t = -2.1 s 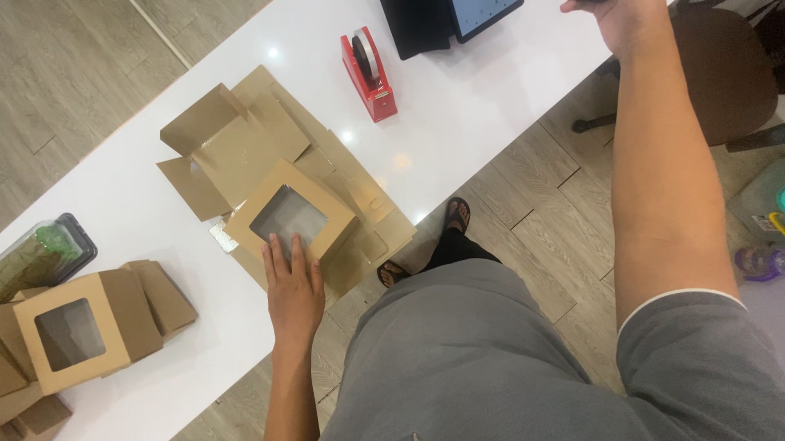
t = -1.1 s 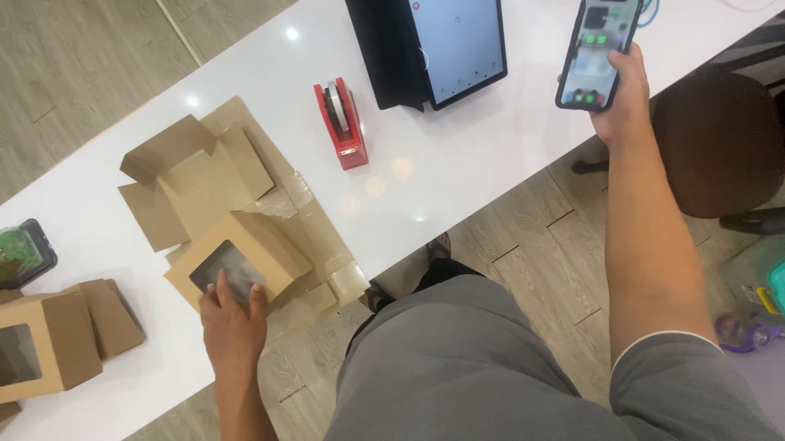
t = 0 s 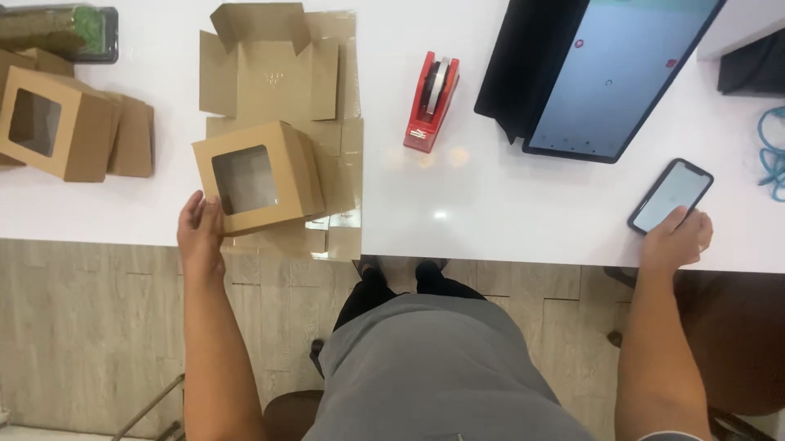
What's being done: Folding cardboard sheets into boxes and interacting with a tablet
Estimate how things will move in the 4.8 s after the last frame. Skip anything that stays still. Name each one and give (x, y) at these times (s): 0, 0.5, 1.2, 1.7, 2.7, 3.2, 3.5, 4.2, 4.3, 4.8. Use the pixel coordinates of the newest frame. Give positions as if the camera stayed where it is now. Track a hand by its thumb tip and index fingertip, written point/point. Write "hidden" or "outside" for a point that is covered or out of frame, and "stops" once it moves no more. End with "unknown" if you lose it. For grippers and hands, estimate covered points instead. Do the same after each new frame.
black smartphone: (670, 197) (639, 203) hidden hidden hidden hidden hidden hidden hidden hidden
brown cardboard window box: (249, 179) (257, 174) (237, 207) (153, 118) (64, 127) outside outside outside stops
brown cardboard window box: (308, 174) (308, 174) (308, 174) (306, 202) outside outside outside outside stops
left hand: (213, 199)/(200, 193) (229, 192)/(216, 195) (173, 213)/(218, 205) (198, 217)/(209, 204) outside outside outside (28, 175)/(43, 174) (157, 170)/(167, 158) (239, 191)/(242, 180)
right hand: (688, 211)/(679, 217) (425, 206)/(449, 168) (301, 202)/(330, 175) (229, 126)/(228, 127) (113, 125)/(150, 104) (24, 122)/(102, 100) (14, 120)/(92, 96) (341, 208)/(384, 195) (336, 202)/(382, 187) (355, 191)/(387, 179)

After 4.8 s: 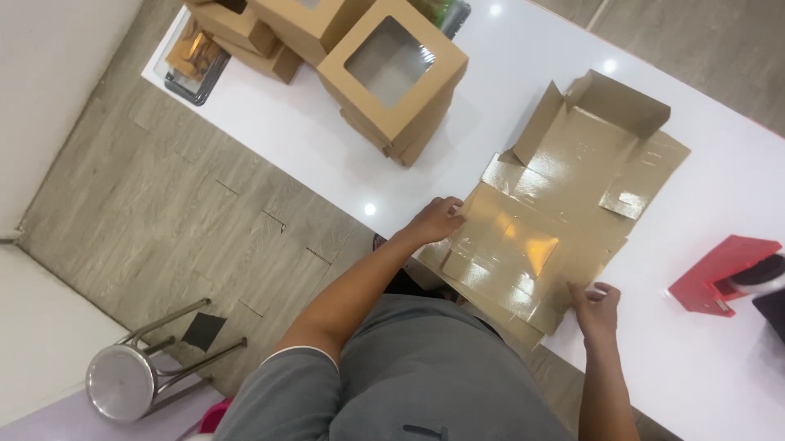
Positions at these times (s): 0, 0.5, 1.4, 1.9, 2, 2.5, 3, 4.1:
brown cardboard window box: (390, 67) (390, 67) (407, 67) (401, 69) (401, 66) (411, 74) (389, 15) outside
brown cardboard window box: outside outside outside outside outside (214, 57) (286, 134) (280, 135)
left hand: (463, 219)/(460, 206) (301, 130)/(312, 123) outside outside outside (137, 25)/(174, 37) (246, 127)/(244, 111) outside
right hand: (569, 283)/(598, 287) (455, 146)/(481, 136) (447, 135)/(464, 132) (442, 126)/(473, 112) (441, 122)/(474, 109) (452, 140)/(467, 114) (451, 89)/(468, 74) (406, 95)/(442, 103)

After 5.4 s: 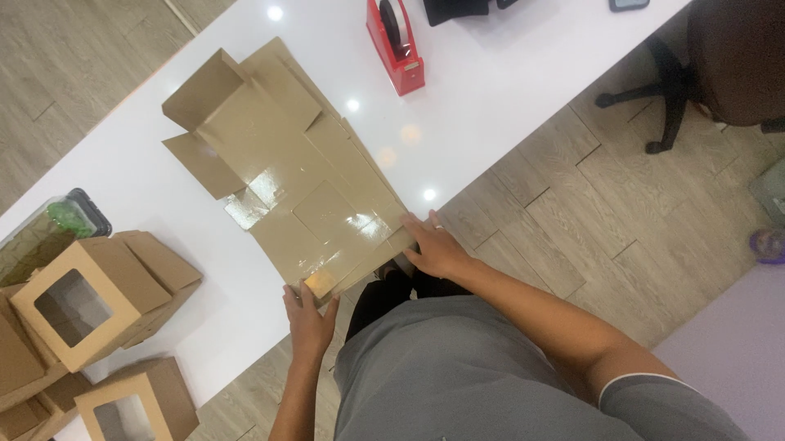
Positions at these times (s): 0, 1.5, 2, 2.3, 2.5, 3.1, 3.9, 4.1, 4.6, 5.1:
left hand: (336, 297)/(302, 281) (365, 252)/(317, 267) (362, 258)/(308, 269) (363, 260)/(299, 263) (364, 259)/(299, 261) (366, 256)/(298, 260) (356, 265)/(291, 270) (353, 268)/(288, 276) (357, 263)/(293, 267) (357, 263)/(293, 268)
right hand: (407, 252)/(402, 215) outside (641, 2)/outside outside (641, 3)/outside (639, 5)/outside (635, 15)/outside stops

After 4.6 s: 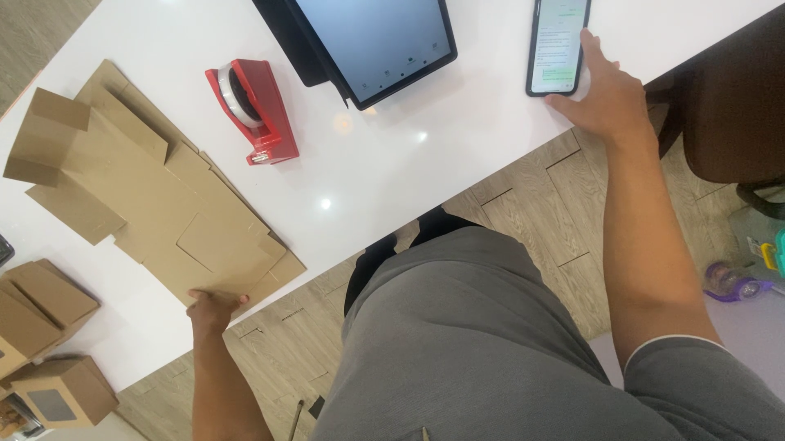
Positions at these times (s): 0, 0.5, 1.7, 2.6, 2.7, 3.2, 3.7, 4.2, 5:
unfolded cardboard box sheets: (156, 191) (156, 191) (156, 191) (156, 191) (156, 191) (173, 192) (180, 215) (178, 217) (197, 209)
left hand: (247, 297)/(186, 294) (247, 296)/(188, 293) (248, 294)/(188, 291) (256, 299)/(186, 285) (255, 300)/(188, 282) (252, 281)/(204, 277) (249, 309)/(241, 328) (233, 312)/(186, 340) (236, 291)/(233, 295)
right hand: (549, 99)/(587, 28) (547, 99)/(586, 29) (601, 110)/(594, 91) (368, 227)/(366, 189) (370, 226)/(367, 189) (382, 233)/(367, 196) (397, 232)/(371, 204) (397, 235)/(375, 203) (332, 293)/(326, 251)

